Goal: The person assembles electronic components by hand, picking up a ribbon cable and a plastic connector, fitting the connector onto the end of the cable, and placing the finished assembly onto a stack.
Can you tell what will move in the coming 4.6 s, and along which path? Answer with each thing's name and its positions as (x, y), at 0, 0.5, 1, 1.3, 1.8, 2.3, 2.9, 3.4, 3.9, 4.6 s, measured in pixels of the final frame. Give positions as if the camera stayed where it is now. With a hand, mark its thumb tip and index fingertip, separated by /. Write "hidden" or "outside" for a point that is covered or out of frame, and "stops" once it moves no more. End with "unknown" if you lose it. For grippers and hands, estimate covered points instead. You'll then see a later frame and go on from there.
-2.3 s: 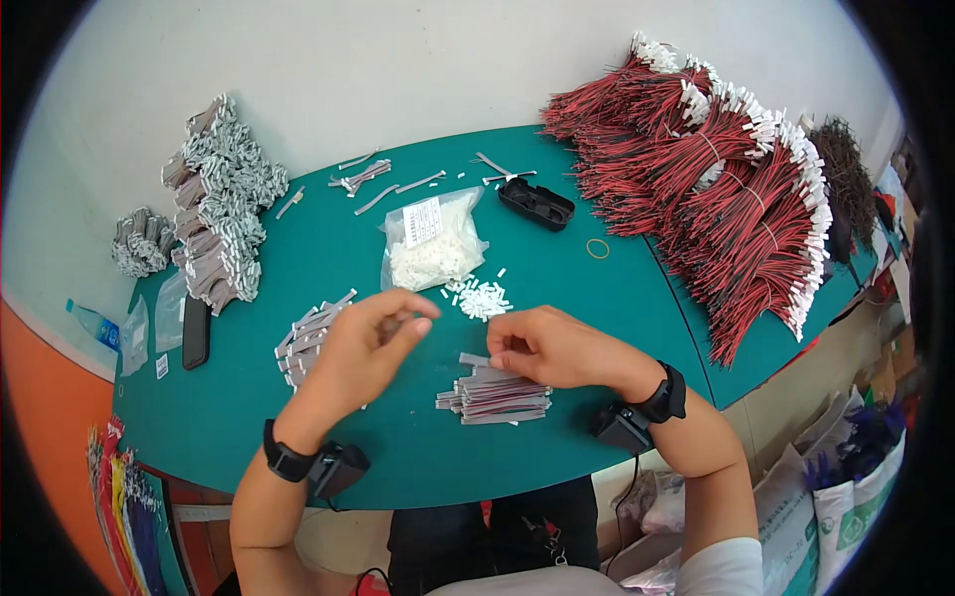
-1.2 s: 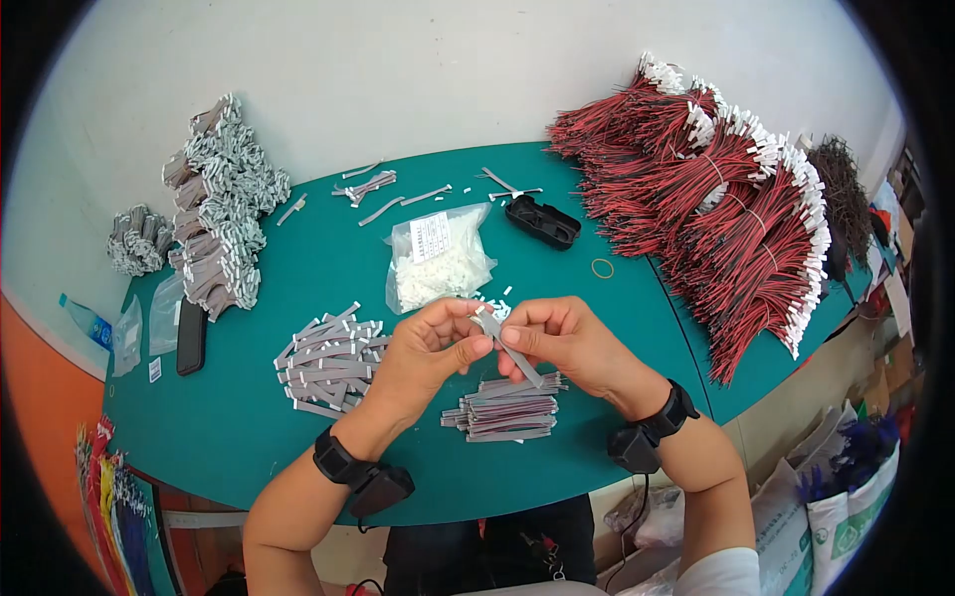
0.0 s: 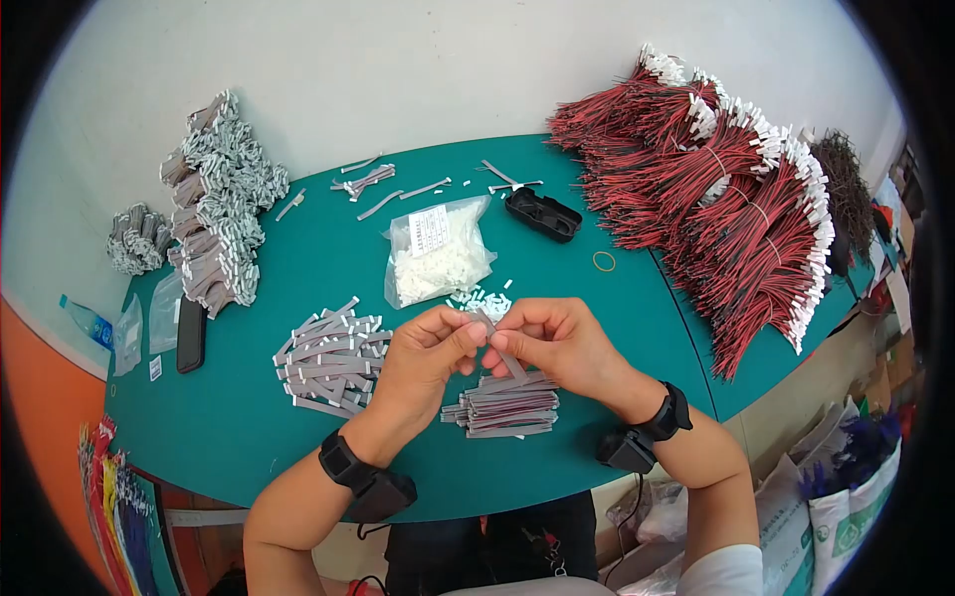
gray ribbon cable: (504, 353) (504, 353) (503, 351) (499, 346) (500, 355) (502, 361) (514, 361) (506, 344) (529, 316) (530, 316)
left hand: (480, 326)/(479, 331) (478, 328)/(481, 326) (475, 322)/(478, 324) (471, 321)/(477, 322) (474, 325)/(477, 320) (476, 325)/(479, 318) (472, 321)/(485, 333) (483, 328)/(489, 323) (471, 327)/(471, 307) (478, 327)/(475, 319)
right hand: (500, 336)/(497, 348) (499, 337)/(495, 347) (498, 339)/(494, 348) (498, 336)/(493, 347) (494, 340)/(491, 349) (494, 347)/(493, 356) (496, 339)/(494, 354) (495, 334)/(489, 348) (515, 308)/(511, 320) (517, 309)/(510, 321)

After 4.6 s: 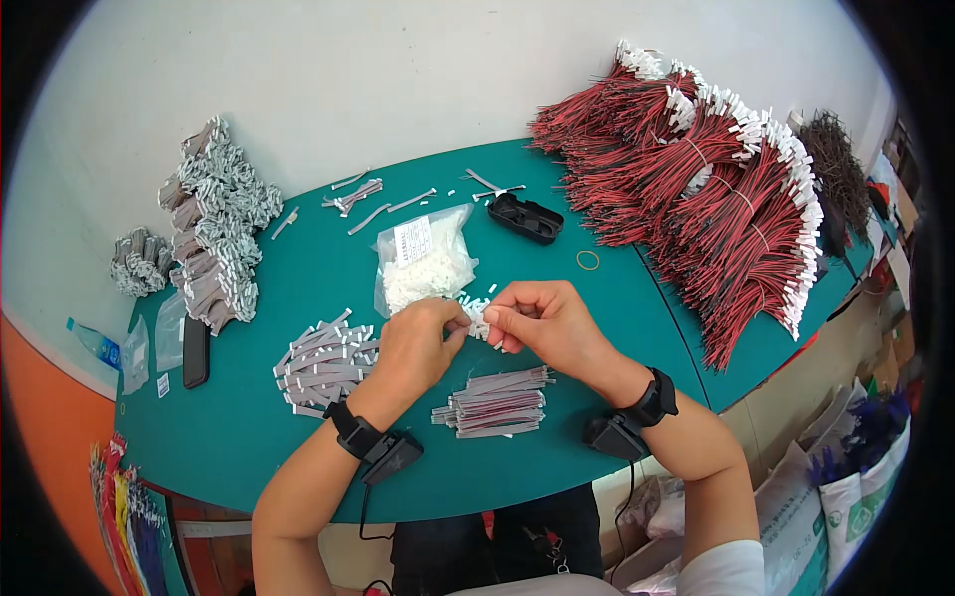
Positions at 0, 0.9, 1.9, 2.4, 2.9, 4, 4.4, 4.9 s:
gray ribbon cable: (506, 317) (476, 359) stops
small white plastic connector: hidden (451, 352) (457, 356) (460, 356) (463, 358) (451, 353) (447, 352) (466, 319)
left hand: (461, 331)/(459, 323) (444, 346)/(455, 344) (449, 353)/(457, 347) (454, 353)/(462, 347) (457, 358)/(463, 346) (458, 357)/(449, 381) (443, 340)/(440, 374) (455, 349)/(441, 360)
right hand: (492, 312)/(488, 324) (466, 360)/(467, 372) (466, 359)/(468, 370) (467, 359)/(471, 372) (466, 359)/(476, 373) (462, 368)/(476, 390) (461, 361)/(467, 382) (461, 368)/(472, 388)

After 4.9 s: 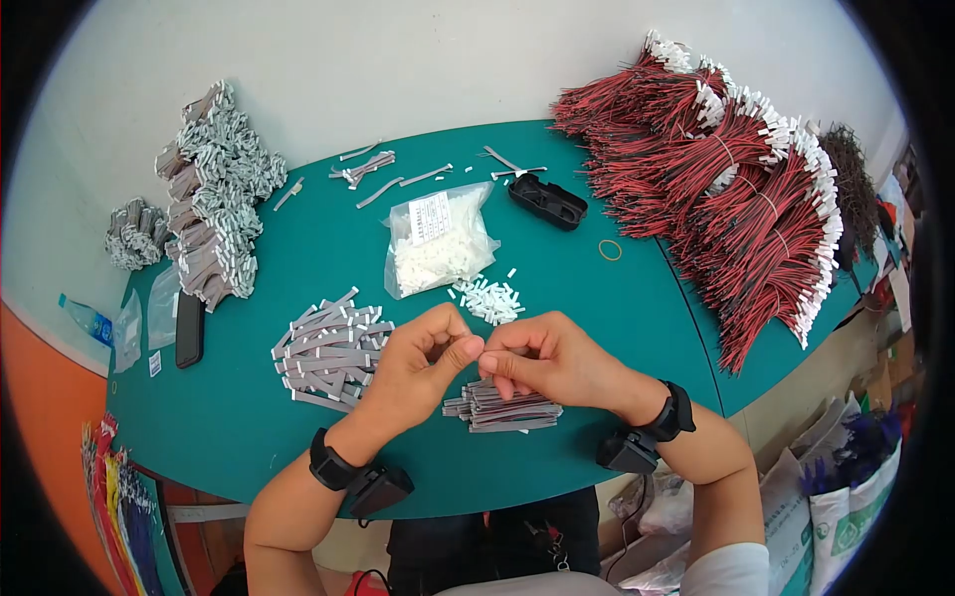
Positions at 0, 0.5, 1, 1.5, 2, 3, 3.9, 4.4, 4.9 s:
gray ribbon cable: (498, 355) (510, 317) (502, 355) (501, 352) (502, 359) (502, 350) (529, 310) (531, 311) (508, 323)
small white plastic connector: (494, 307) (515, 273) (526, 391) (522, 389) (525, 392) hidden hidden hidden hidden
left hand: (480, 340)/(463, 352) (498, 367)/(489, 360) (477, 334)/(473, 327) (474, 333)/(470, 333) (480, 338)/(480, 329) (462, 324)/(478, 326) (467, 313)/(470, 294) (483, 319)/(478, 312) (477, 347)/(484, 331)
right hand: (485, 361)/(495, 383) (517, 301)/(515, 309) (492, 341)/(490, 348) (494, 336)/(490, 348) (491, 341)/(491, 353) (491, 339)/(488, 355) (518, 299)/(511, 311) (517, 306)/(511, 321) (503, 327)/(493, 337)

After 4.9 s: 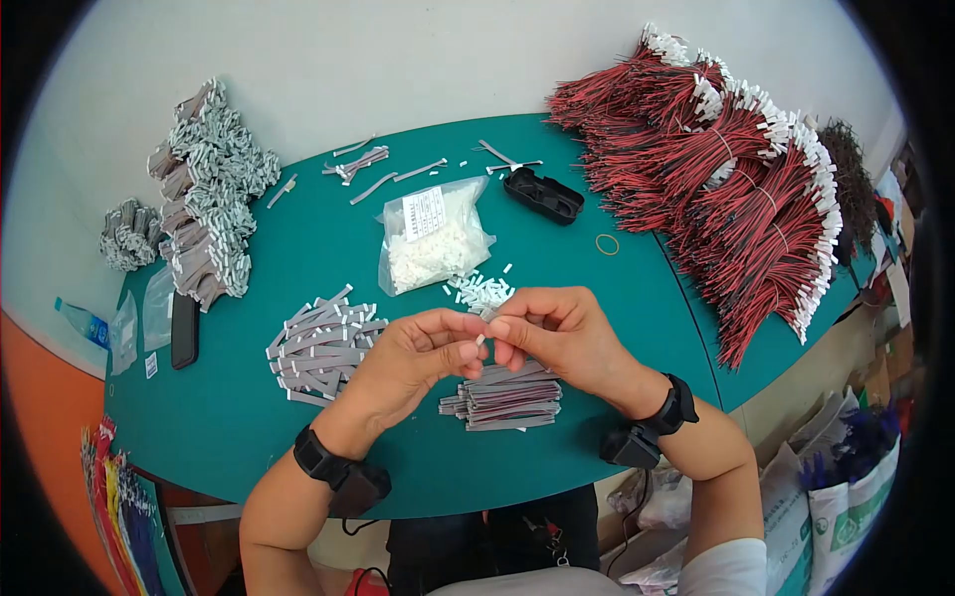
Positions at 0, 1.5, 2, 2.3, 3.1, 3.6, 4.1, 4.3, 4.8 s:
gray ribbon cable: (504, 320) (496, 352) (498, 351) (501, 352) (503, 351) (500, 347) (499, 344) (498, 343) (501, 352)
left hand: (472, 345)/(480, 329) (467, 338)/(478, 331) (471, 341)/(479, 332) (475, 341)/(484, 334) (480, 347)/(489, 335) (479, 346)/(486, 331) (477, 348)/(485, 332) (473, 337)/(486, 324) (472, 339)/(463, 363)
right hand: (499, 324)/(489, 335) (490, 352)/(487, 364) (489, 349)/(490, 366) (488, 354)/(496, 370) (491, 350)/(504, 369) (488, 349)/(496, 365) (489, 348)/(496, 366) (492, 343)/(496, 360) (487, 355)/(497, 375)

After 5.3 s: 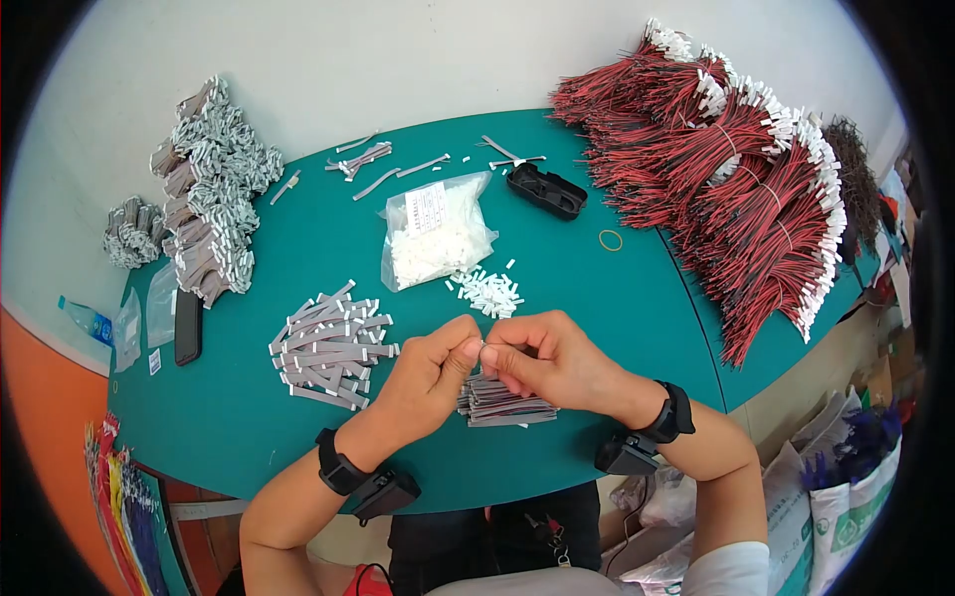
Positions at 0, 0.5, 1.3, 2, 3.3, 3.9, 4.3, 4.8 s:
gray ribbon cable: (503, 350) (503, 352) (500, 348) (505, 311) hidden hidden hidden hidden
gray ribbon cable: hidden hidden hidden hidden (495, 364) (484, 300) (495, 341) (496, 342)
left hand: (480, 340)/(466, 366) (482, 343)/(464, 374) (476, 334)/(465, 365) (468, 323)/(455, 340) (392, 336)/(393, 317) (478, 308)/(472, 300) (478, 329)/(473, 316) (482, 327)/(474, 327)
right hand: (486, 354)/(504, 379) (488, 356)/(514, 381) (484, 353)/(491, 377) (514, 301)/(514, 304) (520, 362)/(527, 356) (505, 318)/(509, 321) (494, 327)/(480, 355) (492, 334)/(487, 347)

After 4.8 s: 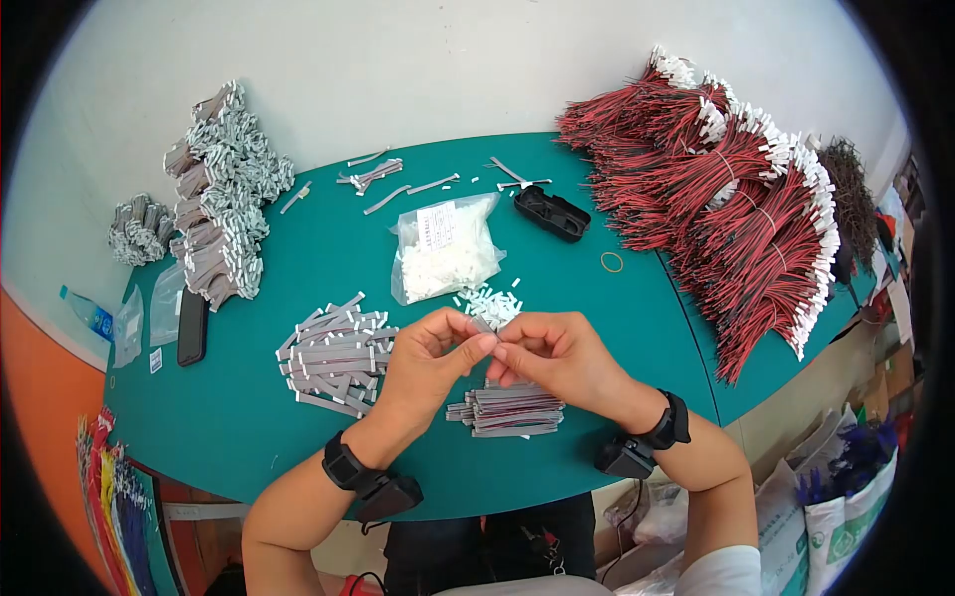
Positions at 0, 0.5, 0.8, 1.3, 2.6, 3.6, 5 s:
left hand: (492, 340)/(483, 340) (481, 335)/(482, 337) (484, 336)/(483, 335) (476, 329)/(482, 331) (476, 329)/(489, 330) (489, 332)/(494, 332) (476, 343)/(480, 331)

